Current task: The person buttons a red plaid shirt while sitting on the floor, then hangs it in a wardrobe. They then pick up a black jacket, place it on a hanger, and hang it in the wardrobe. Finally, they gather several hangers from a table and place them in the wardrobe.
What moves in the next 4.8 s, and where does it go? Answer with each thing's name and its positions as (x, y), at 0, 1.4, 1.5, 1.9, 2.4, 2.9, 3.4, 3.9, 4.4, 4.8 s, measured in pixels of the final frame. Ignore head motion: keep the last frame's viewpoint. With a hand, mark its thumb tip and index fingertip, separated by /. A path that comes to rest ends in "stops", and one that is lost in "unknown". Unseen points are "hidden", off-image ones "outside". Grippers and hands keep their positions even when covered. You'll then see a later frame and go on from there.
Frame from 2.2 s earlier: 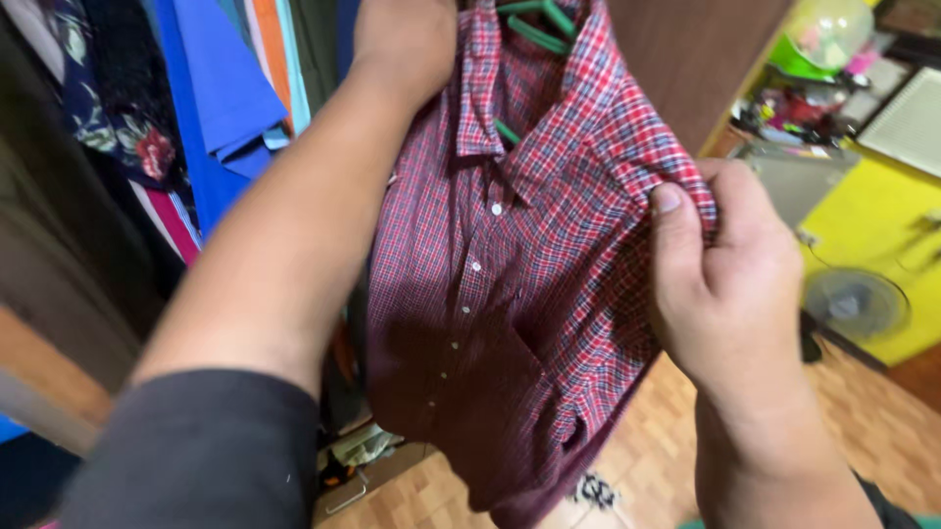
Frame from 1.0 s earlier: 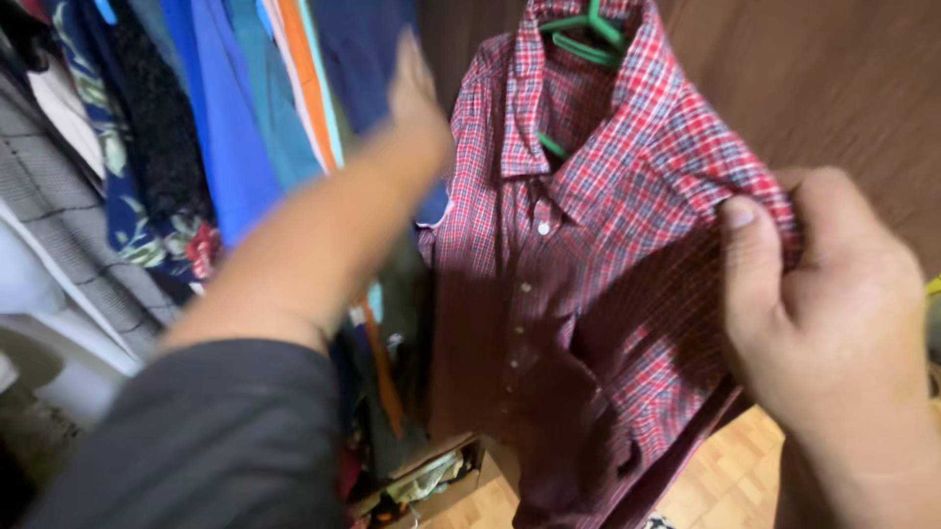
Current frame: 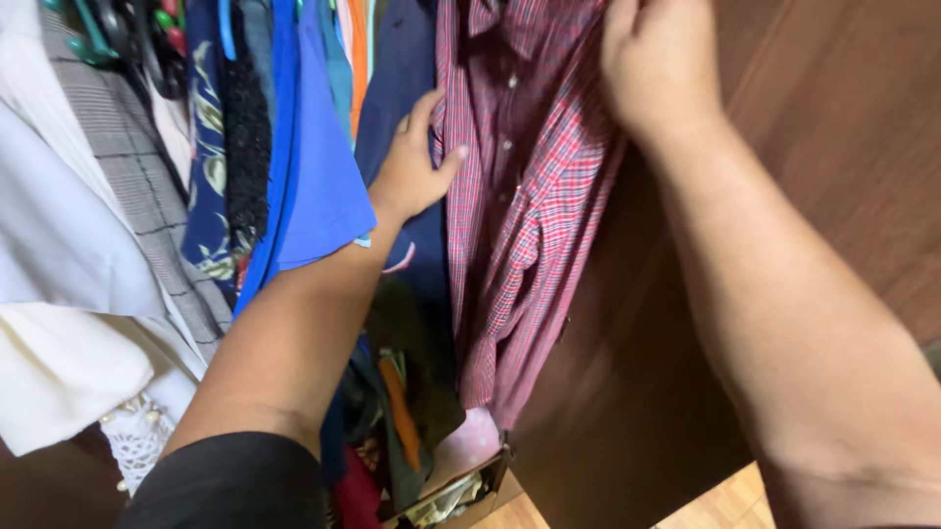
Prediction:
red plaid shirt: hidden (550, 130) (545, 137) (547, 227) (539, 327) (573, 359) (566, 396) hidden hidden hidden
navy polo shirt: (400, 147) (410, 138) (402, 139) (437, 200) (447, 288) (447, 288) hidden hidden hidden hidden
left hand: (459, 162)/(437, 96) (402, 264)/(405, 239) (404, 265)/(408, 241) (463, 347)/(467, 327) (531, 405)/(526, 384) (629, 513)/(631, 491) outside outside outside outside

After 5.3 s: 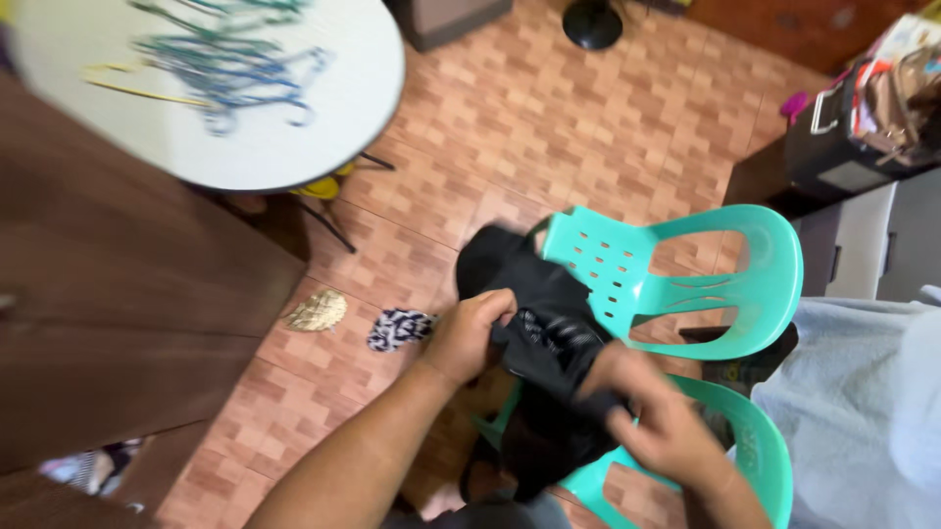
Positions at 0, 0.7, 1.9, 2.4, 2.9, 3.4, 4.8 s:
black zip jacket: (541, 353) (330, 444) (347, 406) (309, 328) (247, 276) (257, 269) outside
teal plastic hanger: (235, 7) (235, 7) (235, 7) (235, 7) (235, 7) (220, 36) outside
left hand: (503, 323)/(508, 316) (269, 488)/(247, 448) (185, 461)/(209, 427) (216, 290)/(223, 270) (263, 232)/(266, 236) (271, 220)/(273, 228) outside
right hand: (594, 426)/(583, 388) (353, 528)/(304, 513) (395, 464)/(388, 441) (301, 213)/(305, 193) (278, 88)/(260, 70) (264, 53)/(249, 43) outside

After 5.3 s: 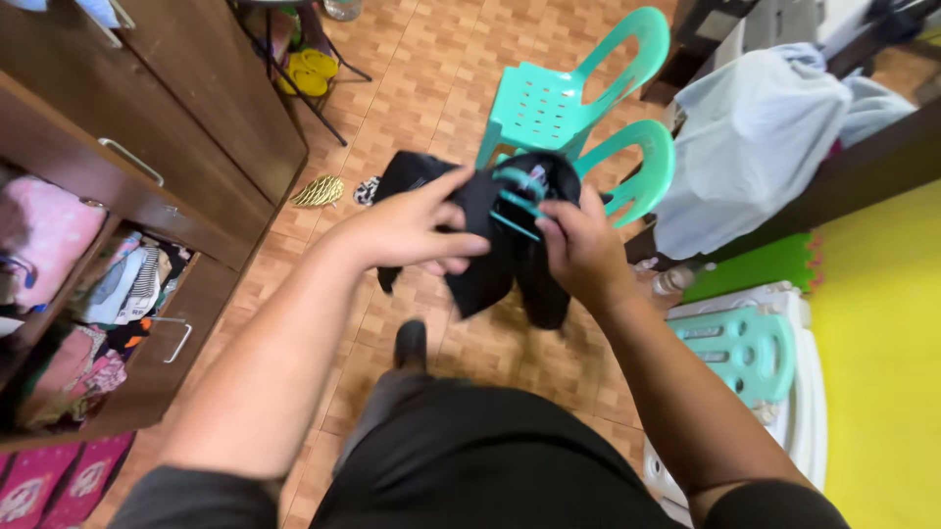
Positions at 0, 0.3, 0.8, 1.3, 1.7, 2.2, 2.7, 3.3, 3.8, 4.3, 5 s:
black zip jacket: (485, 242) (477, 332) (305, 503) outside outside outside outside outside (109, 526) (66, 522) outside
teal plastic hanger: (518, 206) (513, 247) (452, 312) (257, 329) (217, 390) (191, 450) (198, 410) (66, 351) stops
left hand: (476, 238)/(468, 182) (436, 274)/(426, 251) (199, 490)/(170, 486) outside outside outside outside outside outside outside outside
right hand: (538, 223)/(540, 209) (552, 299)/(554, 281) (492, 358)/(499, 321) (187, 511)/(204, 465) outside outside (94, 501)/(99, 489) outside/(246, 521) outside outside outside

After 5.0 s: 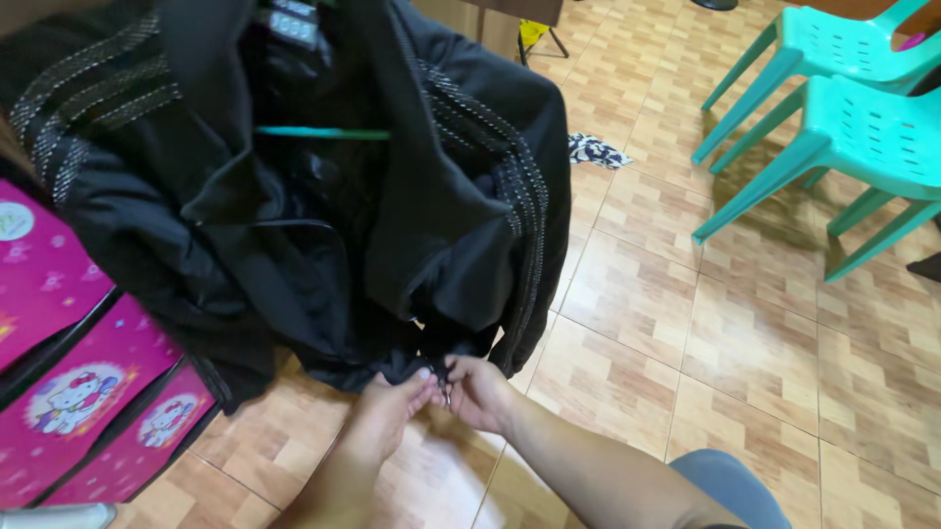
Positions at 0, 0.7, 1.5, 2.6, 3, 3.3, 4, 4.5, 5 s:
black zip jacket: (338, 198) (298, 210) (276, 228) (231, 247) (327, 270) (358, 282) (381, 298) (321, 292) (322, 161)
left hand: (423, 372)/(421, 367) (388, 363)/(383, 362) (358, 414)/(343, 402) (303, 459)/(278, 460) (345, 475)/(320, 453) (360, 456)/(361, 445) (384, 484)/(387, 475) (353, 463)/(356, 464) (345, 340)/(334, 328)
right hand: (449, 367)/(437, 363) (424, 364)/(419, 349) (374, 416)/(379, 402) (313, 452)/(288, 445) (346, 455)/(338, 450) (365, 452)/(368, 448) (392, 472)/(384, 480) (324, 381)/(324, 391) (357, 334)/(364, 350)

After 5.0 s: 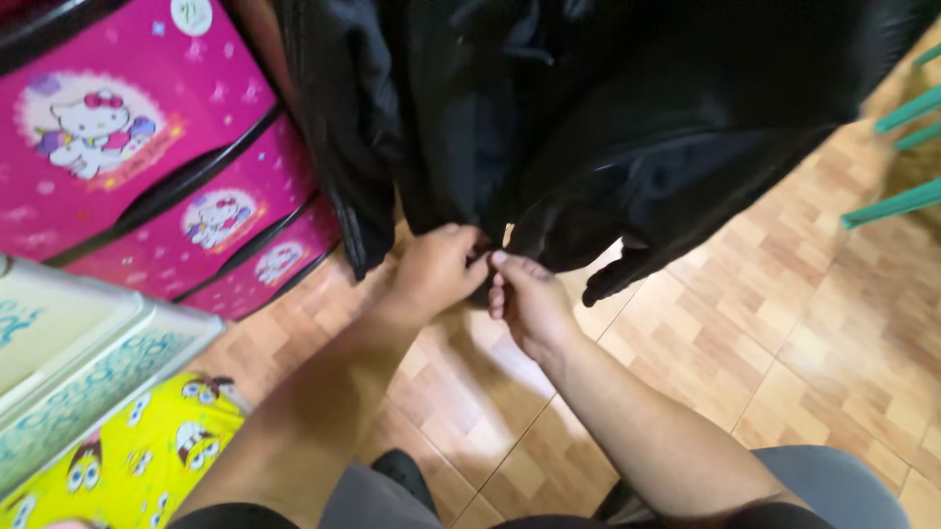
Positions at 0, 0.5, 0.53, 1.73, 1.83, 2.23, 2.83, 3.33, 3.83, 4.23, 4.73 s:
black zip jacket: (537, 125) (564, 140) (564, 143) outside outside outside hidden hidden hidden hidden hidden
left hand: (489, 255)/(483, 243) (495, 266)/(491, 258) (494, 265)/(490, 257) outside outside unknown
right hand: (502, 255)/(502, 268) (516, 261)/(512, 268) (521, 257)/(515, 262) unknown

